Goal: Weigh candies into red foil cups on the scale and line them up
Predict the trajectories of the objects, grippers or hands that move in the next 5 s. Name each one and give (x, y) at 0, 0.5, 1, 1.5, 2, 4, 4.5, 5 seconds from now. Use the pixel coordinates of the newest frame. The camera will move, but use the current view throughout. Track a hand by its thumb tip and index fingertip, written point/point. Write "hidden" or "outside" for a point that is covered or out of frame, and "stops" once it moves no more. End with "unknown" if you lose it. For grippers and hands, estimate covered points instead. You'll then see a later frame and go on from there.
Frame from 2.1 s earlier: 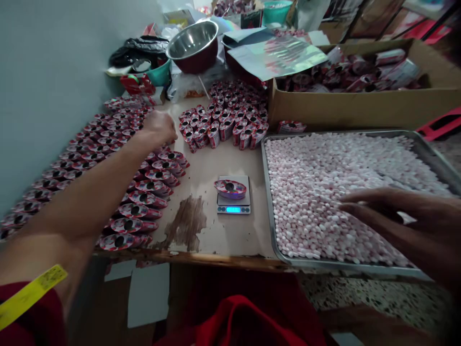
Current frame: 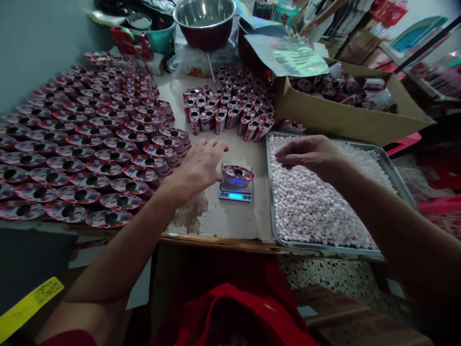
red foil cup: (237, 176) (237, 176) (237, 176) (237, 176) (178, 95) hidden hidden hidden
red foil cup: hidden hidden hidden hidden (219, 120) (242, 175) stops
bunch of red foil cups: (203, 110) (203, 110) (203, 110) (203, 110) (203, 110) (213, 123) (221, 132) (224, 131)
left hand: (221, 176)/(228, 152) (231, 186)/(241, 159) (225, 181)/(227, 155) (230, 183)/(234, 159) (188, 110)/(185, 96) (214, 108)/(206, 105) (224, 132)/(210, 113) (231, 147)/(208, 120)
right hand: (276, 161)/(278, 158) (255, 154)/(257, 149) (279, 171)/(276, 173) (258, 169)/(254, 167) (229, 119)/(224, 119) (185, 98)/(190, 103) (193, 110)/(200, 118) (206, 95)/(208, 96)

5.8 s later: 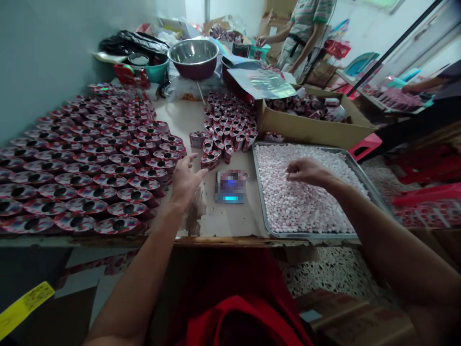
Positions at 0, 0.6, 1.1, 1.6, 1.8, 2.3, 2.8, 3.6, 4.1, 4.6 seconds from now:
red foil cup: (233, 180) (238, 179) (177, 108) (178, 134) hidden hidden hidden hidden hidden hidden
red foil cup: hidden (209, 161) (208, 160) (225, 166) (230, 179) (232, 178) (232, 178) (232, 178) (283, 163) (281, 157)
left hand: (206, 170)/(198, 155) (235, 184)/(239, 176) (177, 113)/(182, 103) (184, 142)/(185, 132) (187, 151)/(183, 136) (179, 144)/(180, 132) (183, 171)/(194, 165) (226, 184)/(225, 167) (285, 163)/(290, 165) (275, 158)/(283, 155)
right hand: (288, 178)/(287, 178) (274, 166)/(277, 167) (215, 158)/(210, 159) (228, 166)/(233, 169) (234, 178)/(238, 182) (288, 189)/(284, 180) (302, 169)/(303, 174) (247, 162)/(245, 165) unknown

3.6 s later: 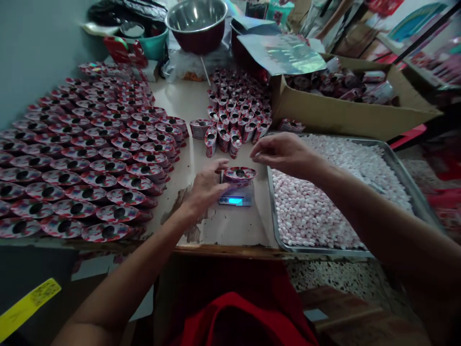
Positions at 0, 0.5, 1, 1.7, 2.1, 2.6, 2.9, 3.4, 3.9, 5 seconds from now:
red foil cup: (238, 177) (307, 162) (305, 155) (238, 175) stops
handful of pale pink candies: hidden hidden (298, 167) (277, 168) (265, 158) (265, 164) (270, 164) (257, 166) hidden hidden
left hand: (232, 184)/(230, 164) (309, 163)/(315, 166) (295, 155)/(306, 152) (243, 185)/(236, 165) (210, 170)/(207, 156) (216, 170)/(212, 153) (215, 173)/(210, 153) (213, 178)/(208, 158) (214, 182)/(207, 160) (220, 182)/(215, 160)

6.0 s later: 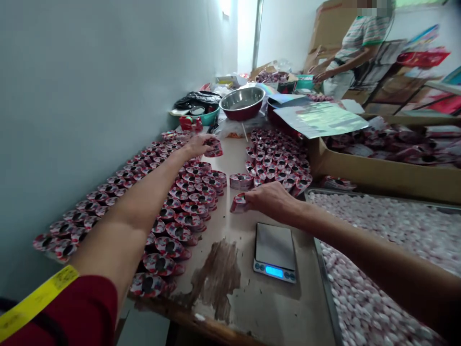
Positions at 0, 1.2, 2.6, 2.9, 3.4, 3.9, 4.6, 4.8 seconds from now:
red foil cup: (241, 202) (275, 240) (299, 223) (288, 216) (281, 241) (280, 246) (282, 243) (286, 249)
handful of pale pink candies: hidden hidden (300, 232) (314, 243) hidden hidden hidden hidden
left hand: (212, 150)/(216, 142) (264, 251)/(260, 218) (288, 222)/(304, 216) (290, 221)/(289, 208) (292, 251)/(281, 229) (267, 250)/(263, 215) (277, 254)/(277, 226) (283, 253)/(283, 238)
right hand: (249, 203)/(253, 205) (289, 231)/(298, 228) (309, 223)/(303, 225) (311, 232)/(308, 221) (308, 241)/(298, 231) (304, 206)/(294, 198) (279, 195)/(275, 196) (284, 203)/(281, 201)

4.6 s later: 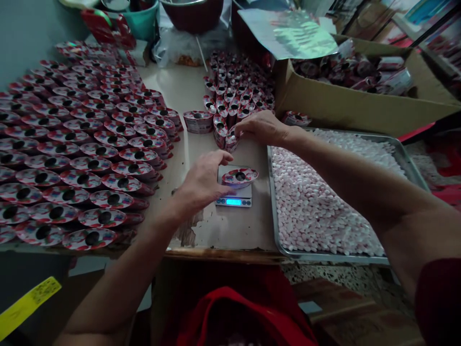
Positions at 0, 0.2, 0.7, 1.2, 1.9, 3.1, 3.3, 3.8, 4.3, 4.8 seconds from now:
red foil cup: (239, 178) (243, 182) (107, 63) (149, 89) hidden hidden hidden hidden hidden hidden
red foil cup: (232, 139) (238, 141) (237, 178) (237, 178) (237, 178) (310, 150) (301, 155) (234, 176) stops
handful of pale pink candies: hidden hidden hidden hidden hidden (299, 168) (298, 168) (278, 172) (270, 154) (272, 161)
left hand: (235, 189)/(236, 164) (241, 187)/(241, 174) (125, 79)/(114, 55) (159, 81)/(157, 84) (211, 186)/(205, 166) (299, 152)/(311, 151) (293, 152)/(303, 144) (242, 184)/(234, 166) (199, 174)/(197, 158) (177, 200)/(184, 195)
right hand: (241, 135)/(237, 138) (244, 142)/(242, 141) (246, 163)/(246, 164) (351, 145)/(339, 142) (326, 157)/(312, 156) (309, 158)/(314, 150) (308, 159)/(312, 151) (275, 160)/(274, 158) (265, 152)/(260, 144) (267, 152)/(267, 149)

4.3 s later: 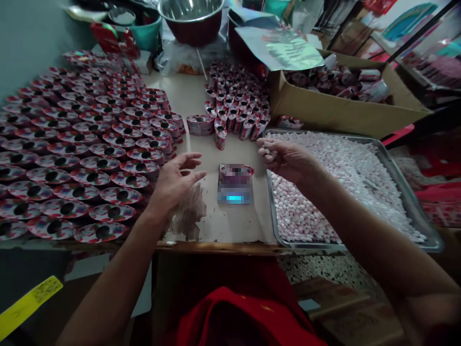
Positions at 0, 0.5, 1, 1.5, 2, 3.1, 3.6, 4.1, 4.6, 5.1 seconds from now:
red foil cup: (236, 174) (236, 174) (236, 174) (236, 174) (236, 174) (236, 174) (236, 174) (236, 174) (236, 174) (164, 82)
handful of pale pink candies: (268, 153) (271, 158) (274, 166) (248, 166) hidden hidden hidden hidden hidden hidden
left hand: (204, 172)/(202, 157) (182, 196)/(188, 192) (197, 180)/(199, 178) (232, 166)/(234, 159) (204, 170)/(203, 163) (216, 175)/(211, 165) (215, 175)/(212, 165) (229, 179)/(226, 158) (231, 184)/(229, 160) (174, 93)/(172, 77)
right hand: (263, 150)/(259, 144) (266, 151)/(266, 148) (269, 159)/(268, 157) (241, 164)/(241, 167) (237, 176)/(237, 167) (236, 175)/(235, 169) (246, 150)/(247, 148) (268, 152)/(270, 153) (229, 150)/(243, 156) (229, 131)/(221, 130)

